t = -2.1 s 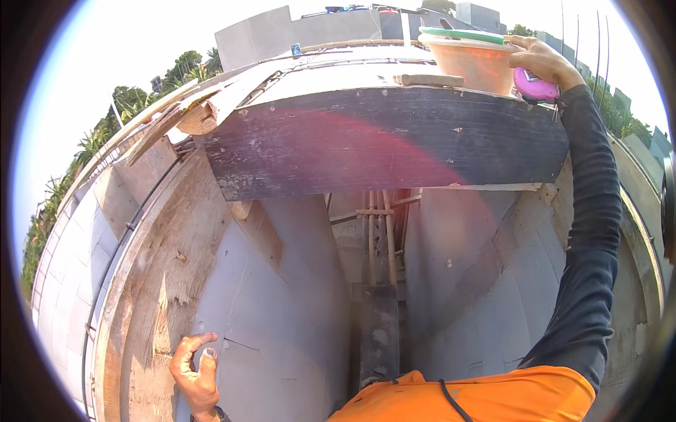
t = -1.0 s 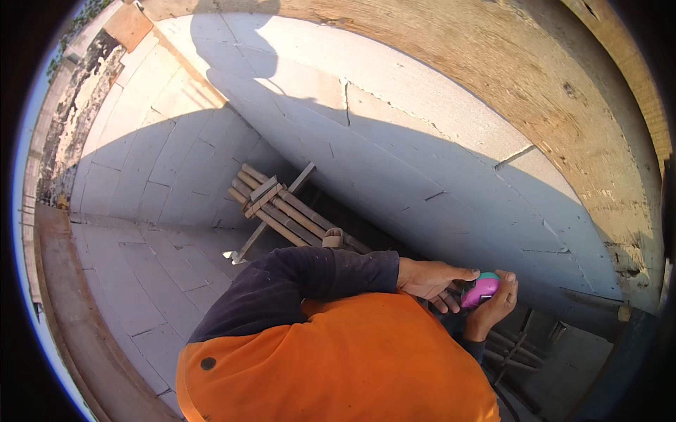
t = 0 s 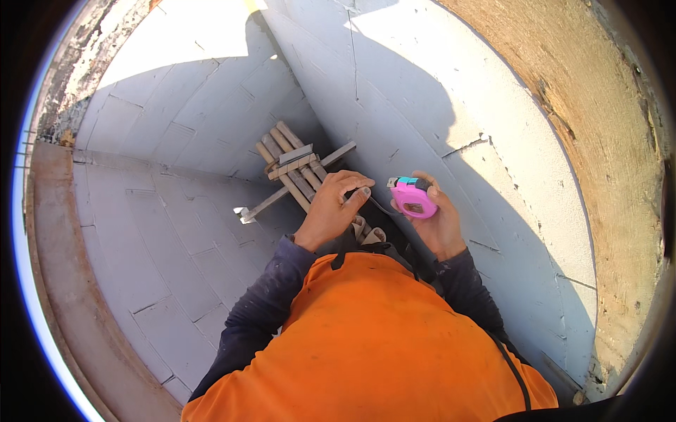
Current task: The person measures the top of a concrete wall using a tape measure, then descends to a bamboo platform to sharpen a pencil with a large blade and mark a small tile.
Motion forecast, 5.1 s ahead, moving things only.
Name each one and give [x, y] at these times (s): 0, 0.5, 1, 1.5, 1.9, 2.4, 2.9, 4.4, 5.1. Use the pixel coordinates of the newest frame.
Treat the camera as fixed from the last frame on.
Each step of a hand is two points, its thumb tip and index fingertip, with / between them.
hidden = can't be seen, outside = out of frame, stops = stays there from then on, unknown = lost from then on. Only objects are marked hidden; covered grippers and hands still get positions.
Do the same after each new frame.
pink and teal tape measure: [413, 197] [388, 158] [321, 119] [321, 138] [293, 62] outside outside outside hidden
left hand: [366, 190]/[370, 179] [365, 152]/[365, 151] [240, 36]/[240, 37] outside outside outside outside outside unknown
right hand: [433, 187]/[413, 173] [377, 174]/[380, 129] [337, 129]/[340, 119] [407, 158]/[408, 167] [439, 89]/[440, 99] outside outside outside unknown

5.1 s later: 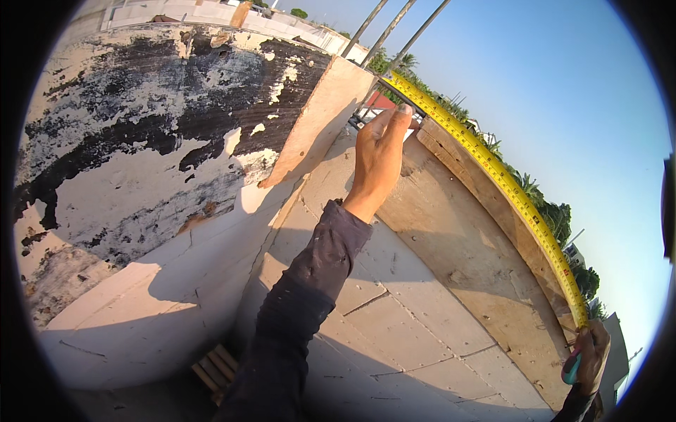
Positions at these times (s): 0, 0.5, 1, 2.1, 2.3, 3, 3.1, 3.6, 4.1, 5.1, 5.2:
pink and teal tape measure: [573, 366] [585, 336] [565, 345] [578, 356] [527, 420] outside outside outside outside outside outside
left hand: [404, 108]/[413, 125] [404, 96]/[406, 99] [405, 93]/[412, 97] unknown
right hand: [586, 330]/[582, 340] [591, 302]/[589, 307] [585, 305]/[583, 316] [580, 329]/[577, 332] [526, 406]/[521, 400] outside outside outside outside unknown

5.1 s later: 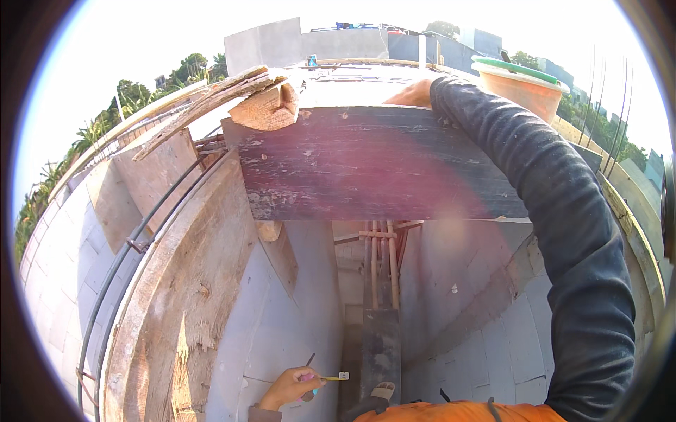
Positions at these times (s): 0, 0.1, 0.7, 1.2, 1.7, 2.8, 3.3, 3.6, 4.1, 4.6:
pink and teal tape measure: [308, 386] [308, 383] [307, 385] [320, 371] [341, 362] [386, 342] [362, 353] [377, 340] hidden hidden
small rectangular plywood tile: hidden hidden hidden hidden hidden [421, 317] [394, 330] [409, 321] [463, 337] [513, 349]
plastic bucket with green handle: [520, 89] [520, 89] [520, 89] [520, 89] [520, 89] [520, 89] [538, 96] [549, 168] [507, 360] [446, 416]
green carpenter pencil: hidden hidden hidden hidden hidden hidden hidden hidden [519, 368] [456, 421]
left hand: [325, 380]/[323, 380] [325, 379]/[324, 380] [318, 375]/[322, 377] [331, 356]/[336, 361] [338, 349]/[347, 352] [393, 321]/[393, 309] [369, 331]/[368, 321] [388, 318]/[386, 312] [439, 324]/[436, 319] [424, 354]/[421, 348]
right hand: [393, 125]/[379, 113] [389, 125]/[374, 114] [360, 114]/[356, 100] [351, 108]/[350, 97] [508, 15]/[502, 15] [547, 126]/[558, 92] [552, 68]/[542, 52] unknown

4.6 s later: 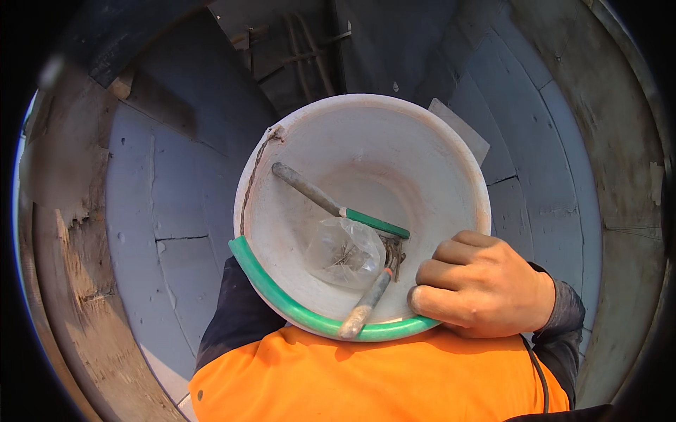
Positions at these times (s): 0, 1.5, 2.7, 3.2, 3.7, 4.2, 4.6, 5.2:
pink and teal tape measure: hidden hidden [294, 167] [363, 135] [444, 211] [436, 225] [435, 271] [421, 341]
small rectangular plywood tile: [463, 129] hidden [323, 138] [411, 130] [474, 239] [403, 395] [398, 405] [398, 387]
plastic bucket with green handle: [361, 216] [366, 164] hidden hidden hidden hidden hidden hidden
green carpenter pencil: [377, 224] hidden hidden hidden [496, 265] [357, 393] [357, 401] [378, 381]
left hand: [342, 143]/[340, 139] [352, 144]/[350, 141] [302, 149]/[302, 144] [375, 126]/[379, 125] [464, 202]/[461, 194] [446, 227]/[437, 227] [442, 273]/[431, 271] [426, 335]/[422, 333]
right hand: [419, 317]/[423, 302] [489, 253]/[504, 232] unknown

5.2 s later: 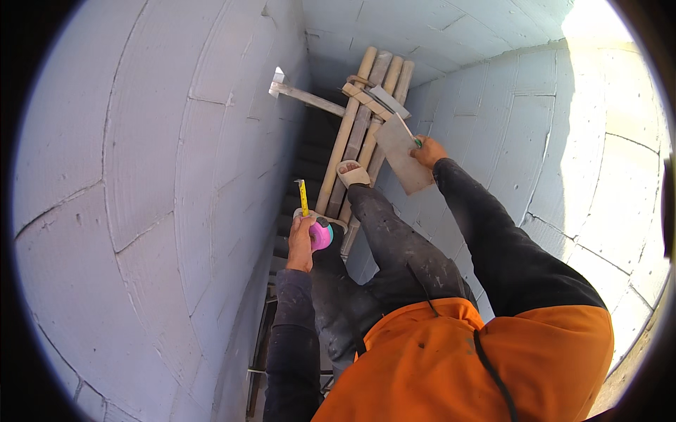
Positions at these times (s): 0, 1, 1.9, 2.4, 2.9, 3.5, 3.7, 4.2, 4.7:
pink and teal tape measure: [320, 234] [353, 150] [348, 151] stops
small rectangular plywood tile: [405, 154] [353, 127] [353, 138] stops
green carpenter pencil: [418, 143] [392, 124] [402, 86] [371, 106] [396, 86] [323, 127] [311, 122] [311, 126] [302, 144]
machete with wooden handle: [363, 83] [363, 83] [371, 76] [333, 119] [285, 124] [328, 91] [320, 94] [306, 99] [277, 136]
flat grey plastic sheath: [390, 101] [390, 101] [390, 82] [359, 111] [385, 84] [384, 99] stops
left hand: [310, 218]/[313, 215] [355, 155]/[349, 141] [336, 148]/[324, 135] [315, 126]/[307, 123] [271, 154]/[270, 157] [295, 126]/[302, 116] [295, 127]/[298, 116] [293, 140]/[291, 121] [294, 152]/[292, 142]
right hand: [410, 152]/[412, 142] [386, 130]/[392, 122] [394, 92]/[401, 85] [371, 118]/[369, 105] [386, 94]/[395, 84] [325, 109]/[318, 116] [315, 120]/[306, 122] [307, 136]/[300, 126] [305, 156]/[300, 122]

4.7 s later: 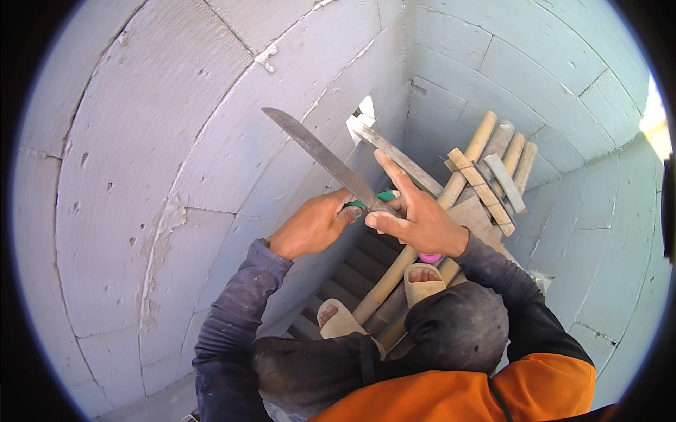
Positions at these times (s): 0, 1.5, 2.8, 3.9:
green carpenter pencil: [372, 200] [306, 195] [333, 258] [336, 235]
machete with wooden handle: [330, 164] [313, 175] [283, 254] [292, 267]
left hand: [351, 211]/[355, 193] [252, 163]/[343, 170] [328, 244]/[342, 218] [332, 244]/[343, 220]
right hand: [370, 222]/[383, 155] [367, 238]/[382, 164] [348, 262]/[378, 218] [359, 271]/[383, 228]

